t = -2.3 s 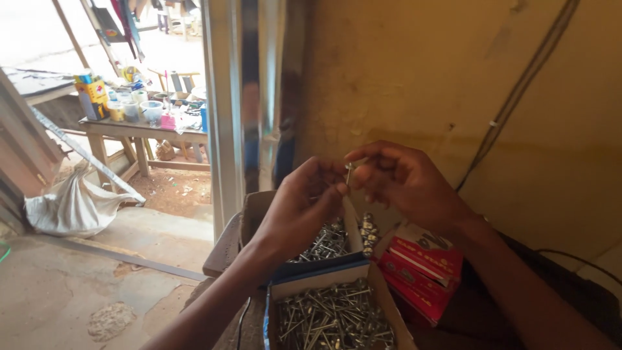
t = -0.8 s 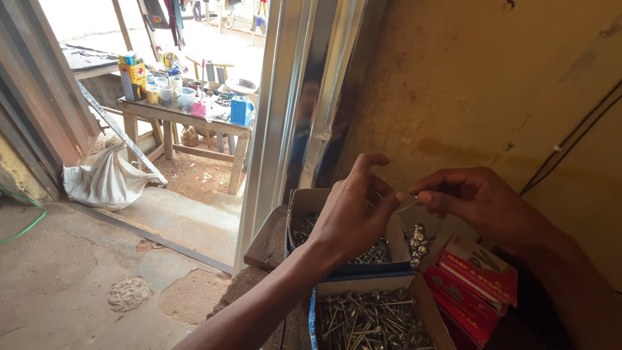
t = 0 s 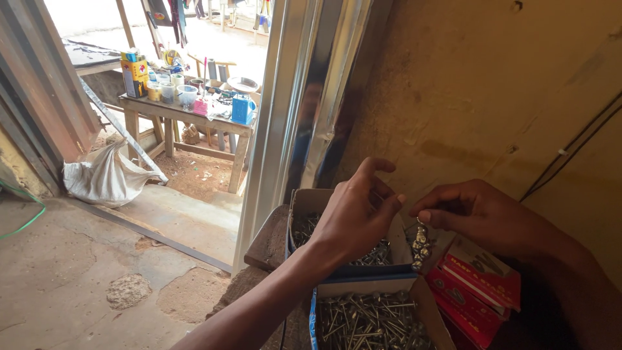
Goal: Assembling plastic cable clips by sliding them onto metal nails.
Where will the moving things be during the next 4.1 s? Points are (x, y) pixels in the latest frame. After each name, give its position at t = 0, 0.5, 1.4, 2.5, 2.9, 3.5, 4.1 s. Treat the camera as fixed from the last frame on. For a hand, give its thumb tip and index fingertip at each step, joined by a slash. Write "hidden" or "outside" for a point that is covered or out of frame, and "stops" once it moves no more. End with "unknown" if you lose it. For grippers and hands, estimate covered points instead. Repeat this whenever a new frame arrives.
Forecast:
left hand: (400, 199)/(391, 169) (402, 198)/(392, 170) (402, 202)/(397, 183) (402, 210)/(400, 207) (402, 213)/(403, 209) (405, 209)/(398, 206) (459, 294)/(456, 228)
right hand: (421, 216)/(413, 215) (421, 212)/(411, 216) (423, 217)/(404, 212) (423, 224)/(409, 220) (418, 219)/(409, 219) (425, 222)/(412, 223) (486, 136)/(448, 132)

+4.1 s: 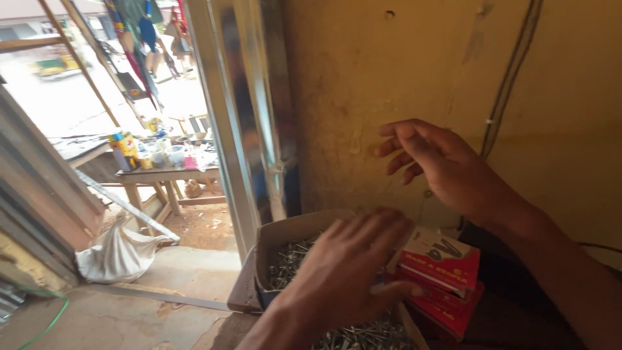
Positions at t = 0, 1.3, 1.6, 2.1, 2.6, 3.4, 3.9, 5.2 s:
left hand: (422, 290)/(411, 223) (401, 272)/(399, 250) (399, 266)/(397, 227) (259, 177)/(294, 160) (325, 189)/(327, 176) (343, 201)/(338, 184) (354, 209)/(352, 194) (222, 158)/(251, 164)
right hand: (406, 132)/(381, 134) (380, 182)/(373, 195) (404, 188)/(386, 197) (443, 168)/(403, 173) (421, 196)/(406, 197) (435, 286)/(425, 268) (422, 250)/(415, 233) (374, 204)/(370, 212)

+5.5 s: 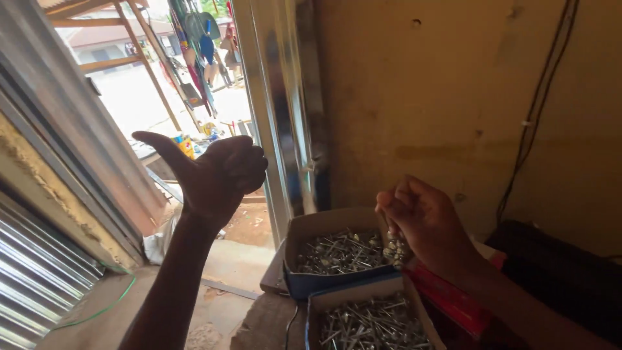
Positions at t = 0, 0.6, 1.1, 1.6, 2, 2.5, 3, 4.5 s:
metal nail with a wide head: hidden hidden hidden (378, 220) (361, 194) (356, 194) (357, 190) (340, 181)
metal nail with a wide head: hidden hidden hidden hidden (364, 215) (366, 211) (366, 212) (356, 199)
left hand: (143, 137)/(213, 169) (376, 195)/(377, 202) (361, 236)/(356, 242) (373, 228)/(366, 235) (354, 204)/(372, 218) (349, 206)/(357, 215) (350, 203)/(355, 216) (336, 192)/(343, 202)
right hand: (385, 200)/(404, 215) (386, 215)/(387, 210) (399, 200)/(399, 206) (404, 197)/(403, 207) (375, 223)/(367, 218) (385, 215)/(379, 217) (380, 223)/(371, 224) (405, 221)/(392, 209)

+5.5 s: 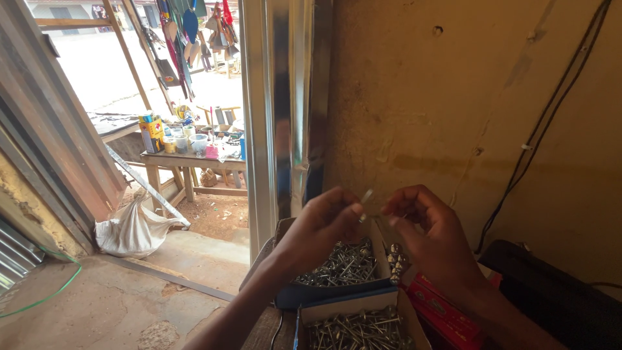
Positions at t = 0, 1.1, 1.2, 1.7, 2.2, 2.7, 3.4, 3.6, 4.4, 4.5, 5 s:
metal nail with a wide head: (366, 196) (356, 188) (353, 187) (359, 190) (363, 192) (364, 193) (369, 196) (370, 197) (365, 196) stops
metal nail with a wide head: (370, 217) (385, 209) (378, 200) (374, 212) (380, 210) (380, 209) (406, 158) (400, 171) (406, 223) (393, 223) (409, 235)
left hand: (357, 211)/(359, 218) (355, 203)/(361, 208) (352, 200)/(354, 194) (359, 205)/(367, 215) (362, 207)/(368, 217) (362, 207)/(371, 219) (367, 211)/(373, 217) (368, 211)/(374, 217) (364, 208)/(369, 213) stops
right hand: (391, 218)/(389, 209) (391, 217)/(384, 210) (395, 218)/(386, 208) (394, 223)/(385, 214) (396, 216)/(389, 209) (398, 214)/(389, 204) (429, 172)/(425, 168) (436, 183)/(424, 179) (412, 221)/(408, 223) (408, 221)/(403, 224) (418, 224)/(412, 227)

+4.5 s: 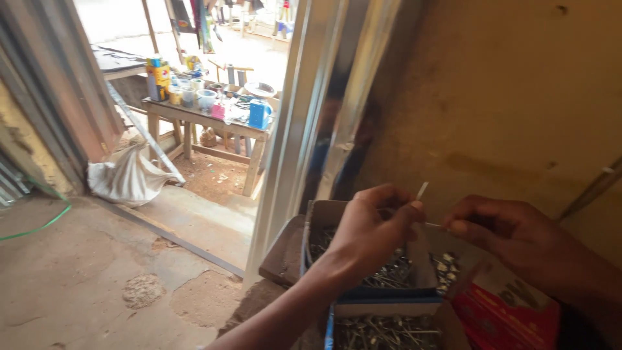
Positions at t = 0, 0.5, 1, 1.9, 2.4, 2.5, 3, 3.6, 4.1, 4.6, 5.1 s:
metal nail with a wide head: (422, 192) (421, 191) (418, 191) (419, 192) (420, 193) (416, 191) (402, 186) (417, 197) (433, 220) (446, 240) (450, 248)
metal nail with a wide head: (434, 226) (447, 240) (436, 252) hidden hidden hidden hidden hidden hidden hidden hidden
left hand: (419, 205)/(419, 211) (418, 206)/(418, 210) (416, 205)/(417, 211) (416, 205)/(415, 210) (417, 207)/(417, 213) (414, 204)/(415, 214) (409, 200)/(408, 201) (426, 208)/(425, 212) (408, 204)/(408, 198) (419, 208)/(416, 202) (424, 212)/(420, 207)
right hand: (454, 227)/(445, 228) (462, 231)/(450, 232) (446, 250)/(442, 250) (439, 262)/(435, 270) (431, 253)/(428, 256) (437, 248)/(428, 253) (451, 202)/(440, 191) (441, 226)/(433, 213) (450, 233)/(437, 233) (447, 234)/(439, 240) (453, 241)/(442, 244)

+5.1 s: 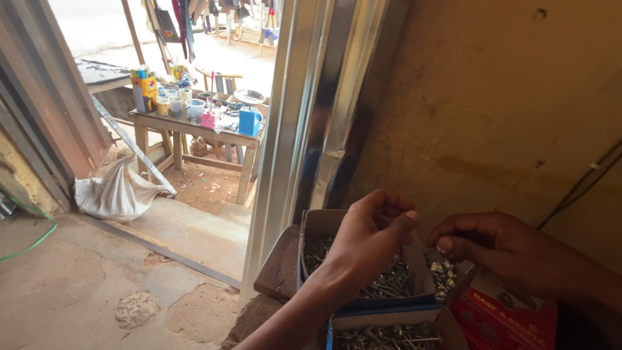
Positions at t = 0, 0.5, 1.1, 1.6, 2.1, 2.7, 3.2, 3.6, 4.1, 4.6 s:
metal nail with a wide head: hidden hidden hidden hidden (443, 233) (448, 222) (444, 240) (442, 241) (437, 242) (435, 244)
left hand: (415, 216)/(410, 211) (411, 215)/(409, 208) (431, 349)/(416, 341) (464, 349)/(466, 345) (453, 245)/(442, 204) (423, 224)/(419, 200) (412, 216)/(407, 204) (412, 222)/(410, 209) (415, 225)/(411, 211) (417, 225)/(410, 212)
right hand: (445, 243)/(435, 245) (435, 244)/(431, 246) (468, 234)/(451, 238) (477, 229)/(462, 227) (462, 230)/(446, 220) (466, 223)/(458, 204) (449, 246)/(447, 235) (451, 238)/(446, 233) (450, 244)/(442, 240) (446, 242)/(437, 240)

